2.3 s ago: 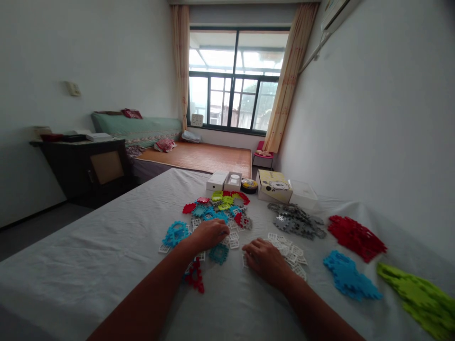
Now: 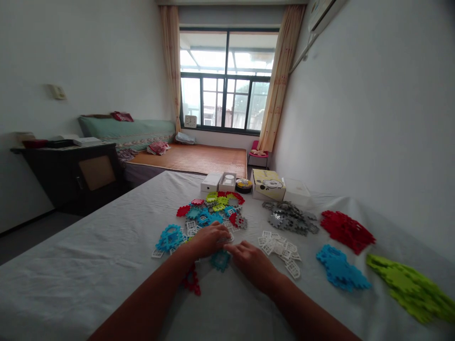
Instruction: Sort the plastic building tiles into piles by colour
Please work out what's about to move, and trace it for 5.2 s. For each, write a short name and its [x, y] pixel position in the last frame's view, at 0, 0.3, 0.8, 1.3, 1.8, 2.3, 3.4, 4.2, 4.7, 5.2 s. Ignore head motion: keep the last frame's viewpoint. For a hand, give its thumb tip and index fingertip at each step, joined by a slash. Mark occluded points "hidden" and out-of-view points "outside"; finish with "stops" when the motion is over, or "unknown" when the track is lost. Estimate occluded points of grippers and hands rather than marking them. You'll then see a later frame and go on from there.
white lattice tile: [228, 245] [264, 245] hidden hidden hidden hidden hidden hidden hidden hidden
white lattice tile: [230, 237] [227, 242] [237, 243] [265, 239] hidden hidden hidden hidden hidden hidden
translucent teal tile: [220, 260] [220, 260] [220, 260] [219, 258] [235, 247] [342, 275] hidden hidden [338, 283] [338, 283]
left hand: [228, 244]/[232, 241] [228, 249]/[227, 243] [233, 242]/[237, 244] [216, 272]/[232, 252] [237, 251]/[235, 243] [230, 232]/[232, 230] [215, 240]/[214, 220] [202, 239]/[208, 230] [210, 215]/[214, 214] [213, 210]/[216, 209]
right hand: [234, 257]/[226, 253] [263, 234]/[261, 235] [239, 247]/[238, 242] [262, 233]/[261, 236] [238, 250]/[236, 251] [338, 264]/[336, 265] unknown

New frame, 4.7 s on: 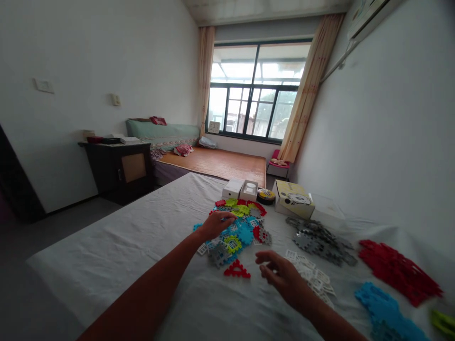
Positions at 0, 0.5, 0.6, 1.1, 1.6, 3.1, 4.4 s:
blue open-centre tile: hidden [261, 233] [285, 231] [385, 291] hidden hidden hidden
lime green open-centre tile: [232, 244] [232, 244] [232, 244] [232, 244] [232, 244] [260, 260] hidden
left hand: [234, 222]/[237, 221] [238, 217]/[240, 217] [234, 213]/[235, 212] [232, 213]/[231, 211] [230, 217]/[231, 216] [256, 255]/[260, 253] [229, 227]/[231, 224]
right hand: [261, 266]/[256, 259] [269, 235]/[267, 233] [291, 231]/[288, 228] [402, 295]/[398, 289] [371, 282]/[362, 277] [266, 259]/[254, 252] [283, 247]/[277, 242]

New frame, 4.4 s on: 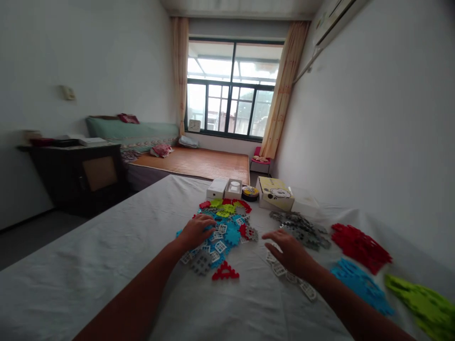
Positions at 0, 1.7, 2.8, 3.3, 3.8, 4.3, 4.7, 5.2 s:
red triangular tile: [225, 272] [225, 272] [255, 234] [364, 240] hidden hidden hidden hidden
red square tile: [245, 231] [245, 231] [245, 231] [245, 231] [245, 231] [245, 231] [243, 227] [251, 262]

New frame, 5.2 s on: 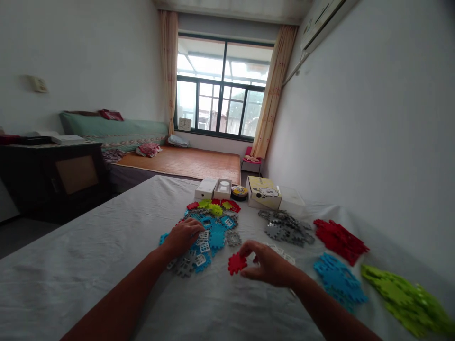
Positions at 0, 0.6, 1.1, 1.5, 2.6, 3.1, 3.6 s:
red square tile: [237, 263] [249, 259] [345, 235] hidden hidden hidden hidden
lime green toothed tile: [215, 210] [215, 210] [215, 210] [215, 210] [215, 210] [218, 215] [232, 232]
right hand: [244, 274]/[241, 258] [255, 272]/[256, 258] [341, 228]/[347, 232] [320, 239]/[316, 240] [230, 220]/[226, 213] [222, 215]/[221, 211] [237, 229]/[236, 229]

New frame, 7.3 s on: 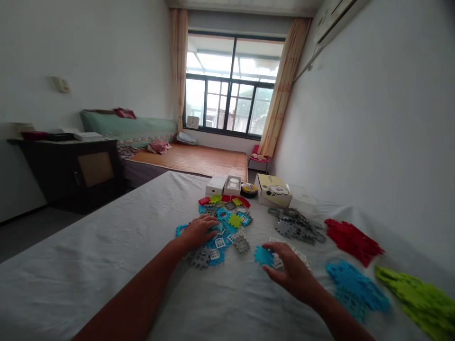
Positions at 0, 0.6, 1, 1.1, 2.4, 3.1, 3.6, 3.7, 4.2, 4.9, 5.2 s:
lime green square tile: [235, 221] [235, 221] [235, 221] [235, 221] [235, 221] [235, 223] [242, 237] stops
blue square tile: [264, 256] [336, 272] hidden hidden hidden hidden hidden hidden hidden hidden hidden
blue toothed tile: hidden hidden hidden hidden hidden hidden [219, 231] [223, 223] [252, 253] [347, 252] [346, 265]
left hand: [217, 232]/[221, 225] [215, 228]/[217, 227] [219, 234]/[219, 224] [217, 234]/[218, 225] [220, 234]/[225, 227] [231, 239]/[234, 232] [225, 234]/[225, 231] [221, 227]/[223, 226] [245, 249]/[244, 249] [225, 227]/[228, 228] [224, 227]/[228, 229]
right hand: [267, 263]/[264, 246] [325, 270]/[324, 254] [254, 257]/[247, 248] [248, 257]/[240, 252] [370, 281]/[366, 279] [261, 257]/[254, 258] [264, 260]/[258, 260] [265, 258]/[258, 258] [267, 247]/[258, 247] [345, 251]/[342, 244] [348, 262]/[345, 261]

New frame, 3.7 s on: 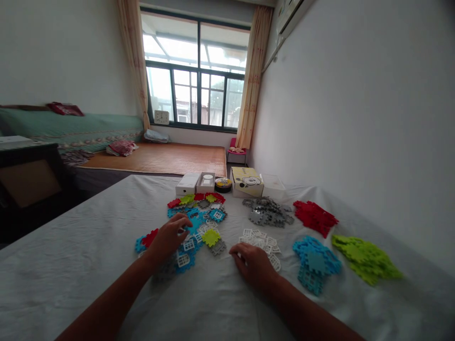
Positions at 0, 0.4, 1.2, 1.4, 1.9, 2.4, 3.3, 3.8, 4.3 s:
blue toothed tile: [191, 227] [220, 253] [307, 231] [308, 243] hidden hidden hidden hidden hidden
blue open-centre tile: hidden [164, 249] hidden hidden hidden [162, 241] [220, 258] [255, 262] [308, 247]
left hand: [188, 232]/[191, 230] [212, 251]/[211, 252] [192, 231]/[197, 231] [192, 232]/[196, 232] [184, 252]/[191, 236] [164, 239]/[170, 230] [214, 260]/[219, 259] [222, 270]/[233, 263] [193, 233]/[198, 230]
right hand: [235, 255]/[229, 255] [233, 244]/[227, 246] [306, 231]/[304, 225] [309, 240]/[307, 239] [261, 246]/[254, 244] [254, 252]/[248, 252] [230, 274]/[223, 254] [265, 278]/[257, 251] [322, 251]/[319, 237]

